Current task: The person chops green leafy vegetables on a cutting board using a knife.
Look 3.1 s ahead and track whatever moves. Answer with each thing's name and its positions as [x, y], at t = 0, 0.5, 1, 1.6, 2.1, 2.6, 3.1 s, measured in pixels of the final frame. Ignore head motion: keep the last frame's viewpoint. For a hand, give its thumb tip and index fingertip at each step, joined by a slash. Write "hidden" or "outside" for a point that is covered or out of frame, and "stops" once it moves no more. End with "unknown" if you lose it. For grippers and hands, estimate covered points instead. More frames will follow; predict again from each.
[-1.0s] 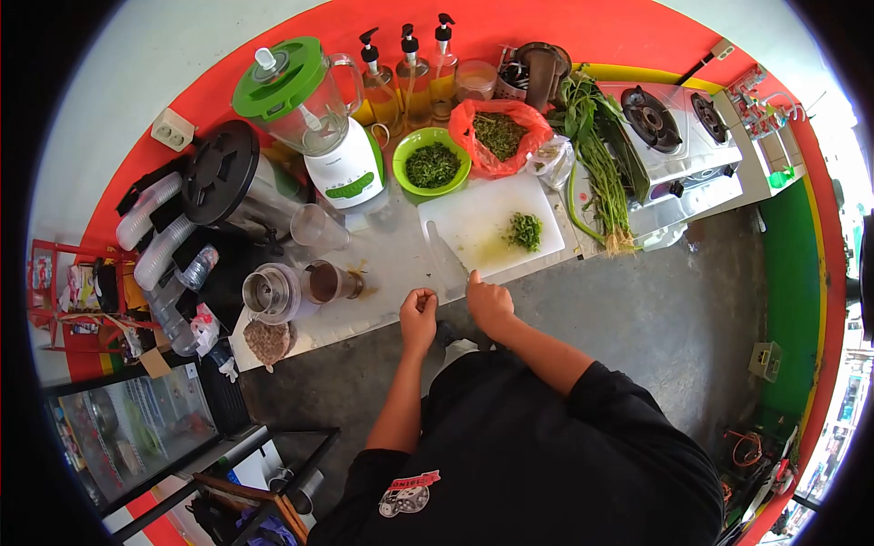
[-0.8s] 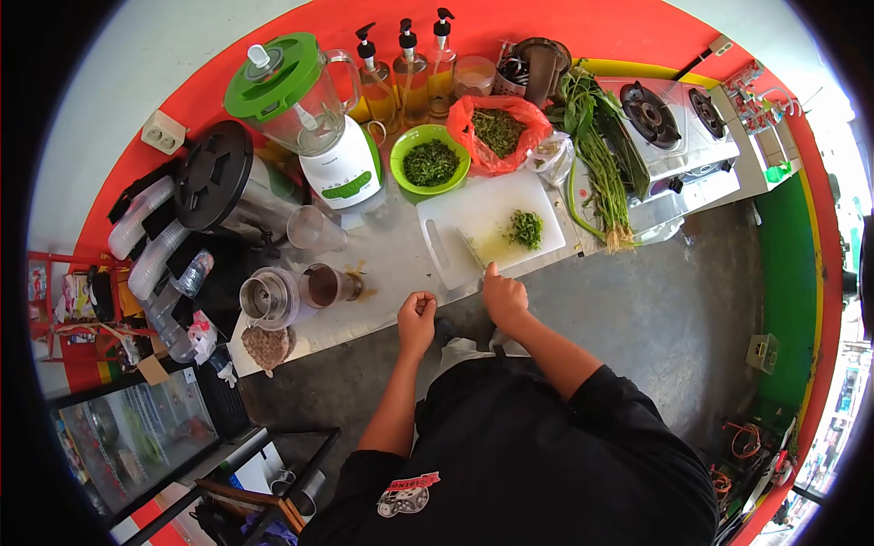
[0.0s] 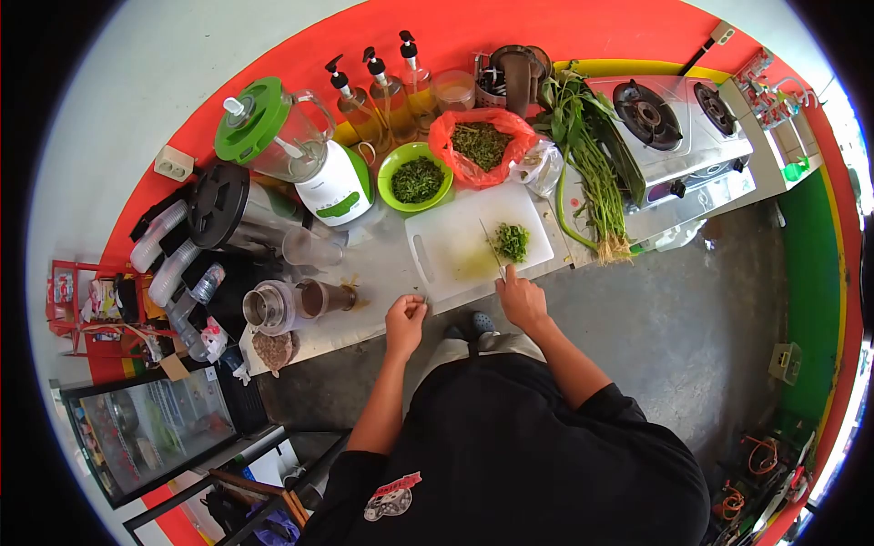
kitchen knife: [494, 253] [483, 261] [480, 265] [476, 266] stops
left hand: [422, 303]/[421, 300] [475, 268]/[476, 265] [466, 276]/[475, 271] [465, 274]/[470, 270] [465, 274]/[468, 268] [463, 277]/[424, 242] [463, 278]/[429, 243]
right hand: [499, 280]/[511, 274] [496, 291]/[505, 283] [501, 296]/[503, 279] [498, 301]/[501, 285] stops

